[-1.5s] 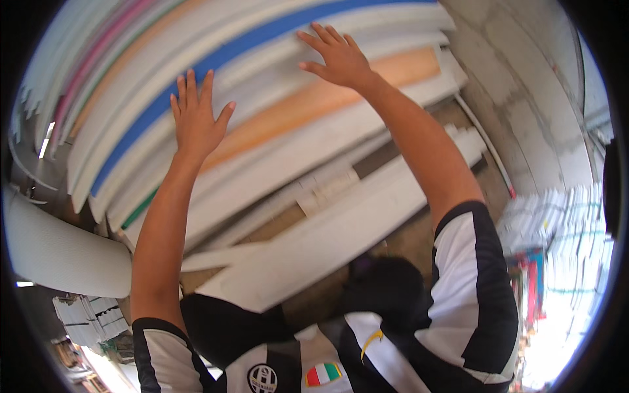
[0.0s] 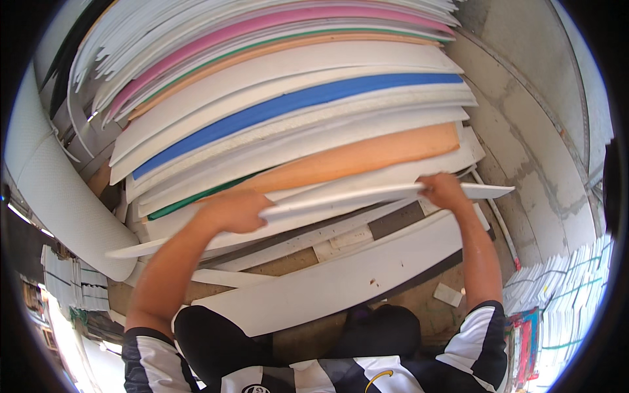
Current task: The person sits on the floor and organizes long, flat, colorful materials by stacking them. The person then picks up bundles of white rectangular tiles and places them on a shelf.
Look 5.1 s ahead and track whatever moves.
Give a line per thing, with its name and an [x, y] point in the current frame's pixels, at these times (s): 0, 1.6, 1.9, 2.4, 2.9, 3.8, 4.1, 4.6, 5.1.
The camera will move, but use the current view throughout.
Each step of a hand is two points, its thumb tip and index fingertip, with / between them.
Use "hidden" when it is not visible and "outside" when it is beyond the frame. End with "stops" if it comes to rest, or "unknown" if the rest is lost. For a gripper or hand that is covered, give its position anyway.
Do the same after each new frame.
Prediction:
long white foam strip: [334, 199] [266, 68] [257, 73] [270, 81] stops
stained white foam strips: [344, 278] [344, 278] [344, 278] [344, 278] [357, 276] [363, 264] [353, 240] [304, 59] [271, 63]
left hand: [262, 222]/[273, 208] [215, 103]/[216, 90] [210, 107]/[210, 94] [226, 109]/[216, 93] [338, 276]/[340, 249] [304, 291]/[307, 278] [289, 274]/[297, 260] [194, 127]/[229, 84] [218, 103]/[223, 79]
right hand: [423, 193]/[421, 184] [342, 78]/[348, 66] [344, 87]/[349, 70] [340, 98]/[346, 79] [372, 275]/[366, 246] [411, 259]/[403, 245] [414, 237]/[409, 225] [436, 93]/[423, 70] [369, 63]/[354, 52]

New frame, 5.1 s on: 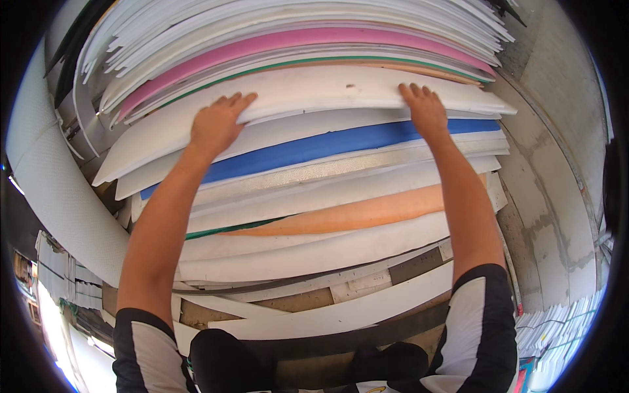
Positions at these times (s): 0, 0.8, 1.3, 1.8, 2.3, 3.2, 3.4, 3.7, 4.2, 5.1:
stained white foam strips: [324, 90] [327, 86] [334, 86] [370, 115] stops
long pale white foam strip: hidden hidden hidden hidden [357, 132] [367, 277] [363, 280] [367, 291] [372, 327] [349, 330]
long black foam strip: [364, 336] [364, 336] [364, 336] [364, 336] [372, 328] [379, 323] [379, 323] [379, 323] [379, 323] hidden
left hand: [244, 121]/[253, 93] [258, 123]/[259, 96] [267, 129]/[261, 94] [355, 277]/[361, 259] [337, 343]/[334, 314] [321, 300]/[312, 276] [320, 294]/[307, 277] [326, 293]/[308, 289] [332, 330]/[316, 322] [324, 326]/[304, 315]
right hand: [417, 98]/[404, 83] [419, 95]/[405, 80] [417, 106]/[404, 83] [399, 255]/[400, 236] [394, 335]/[387, 309] [394, 282]/[399, 255] [395, 272]/[401, 251] [409, 281]/[414, 265] [400, 321]/[405, 302] [390, 315]/[395, 298]

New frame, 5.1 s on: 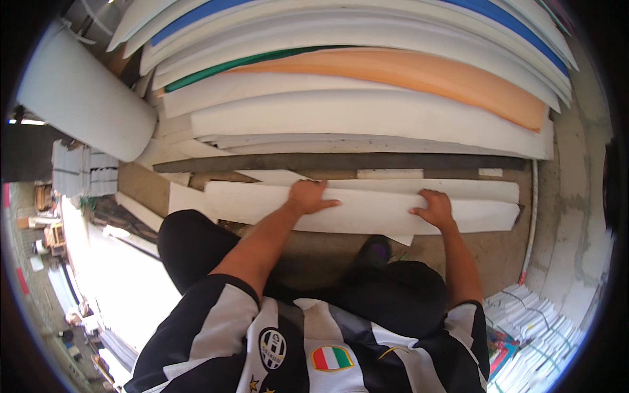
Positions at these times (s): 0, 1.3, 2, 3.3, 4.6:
long pale white foam strip: [366, 212] [392, 109] outside outside hidden
long black foam strip: hidden [376, 126] hidden outside hidden
long white foam strip: [364, 186] [364, 186] [364, 186] [387, 195] hidden
left hand: [339, 203]/[320, 187] [277, 126]/[297, 110] outside [351, 208]/[360, 177] outside
right hand: [411, 212]/[421, 195] [477, 161]/[476, 138] outside [412, 204]/[412, 170] unknown

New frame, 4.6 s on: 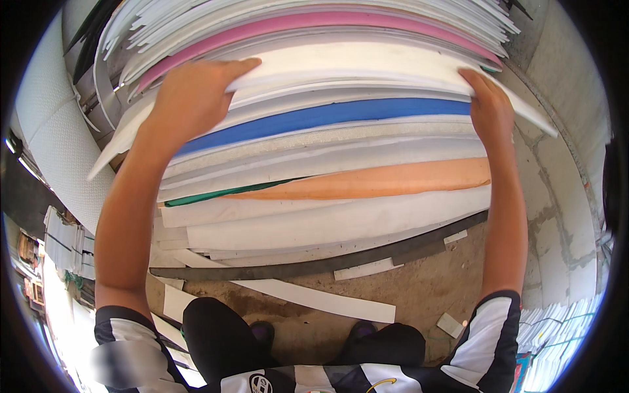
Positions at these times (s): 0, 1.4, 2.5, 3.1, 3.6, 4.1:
narrow dark gray foam strip: [329, 263] [329, 263] [341, 280] [333, 279] [340, 280] [341, 276]
narrow white foam strip: [319, 300] [333, 299] [331, 273] [328, 274] [351, 285] [350, 284]
left hand: [231, 93]/[257, 64] [313, 290]/[318, 277] [304, 298]/[313, 277] [307, 293]/[315, 273] [309, 298]/[320, 274] [316, 297]/[316, 272]
right hand: [478, 91]/[462, 72] [352, 297]/[352, 277] [415, 289]/[415, 268] [401, 291]/[406, 268] [409, 288]/[410, 264] [393, 279]/[387, 261]

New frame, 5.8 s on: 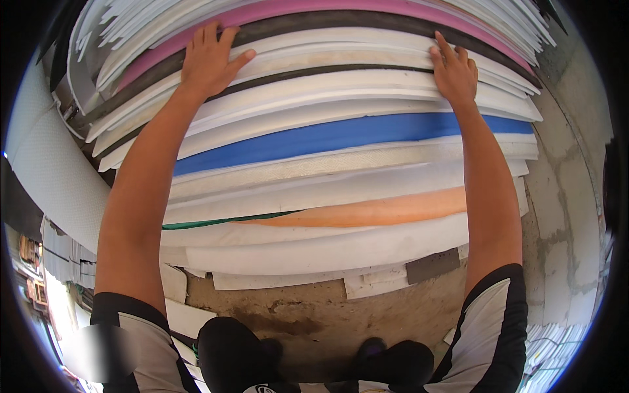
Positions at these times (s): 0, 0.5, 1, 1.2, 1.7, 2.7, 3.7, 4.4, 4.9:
narrow dark gray foam strip: [334, 19] [368, 29] hidden hidden hidden hidden hidden hidden hidden
small white foam offcut: [452, 337] [452, 337] [451, 337] [444, 304] hidden hidden hidden hidden hidden
rectangular white foam offcut: [189, 319] [189, 319] [189, 319] [189, 319] [189, 319] [207, 313] [162, 230] [150, 224] [150, 224]
left hand: [246, 47]/[235, 26] [328, 125]/[326, 92] [400, 284]/[414, 273] [369, 298]/[380, 283] [333, 299]/[339, 281] [221, 327]/[216, 328] [167, 260]/[173, 260] [85, 324]/[94, 326] [62, 293]/[68, 295]
right hand: [430, 50]/[439, 33] [448, 170]/[473, 162] [447, 328]/[456, 339] [428, 308]/[443, 306] [368, 295]/[371, 283] [239, 314]/[240, 299] [169, 258]/[173, 259] [89, 277]/[98, 273] [73, 256]/[80, 252]

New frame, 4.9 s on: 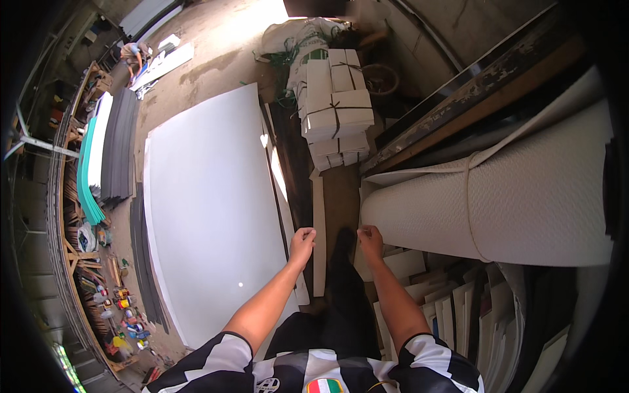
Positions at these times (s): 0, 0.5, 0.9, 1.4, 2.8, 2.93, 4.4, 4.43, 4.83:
tied bundle of white tiles: [336, 113] [336, 113] [342, 118] [338, 128] [330, 129] [330, 132] [365, 268] [363, 276] [355, 353]
left hand: [314, 228]/[315, 229] [333, 136]/[328, 138] [335, 118]/[324, 119] [341, 121]/[329, 125] [327, 124]/[329, 133] [328, 124]/[330, 132] [373, 262]/[374, 254] [372, 272]/[373, 264] [361, 361]/[364, 354]
right hand: [360, 227]/[363, 224] [351, 153]/[362, 148] [357, 131]/[380, 124] [361, 135]/[373, 134] [353, 128]/[371, 121] [353, 132]/[367, 134] [354, 308]/[360, 309] [351, 316]/[356, 316] [326, 376]/[327, 369]

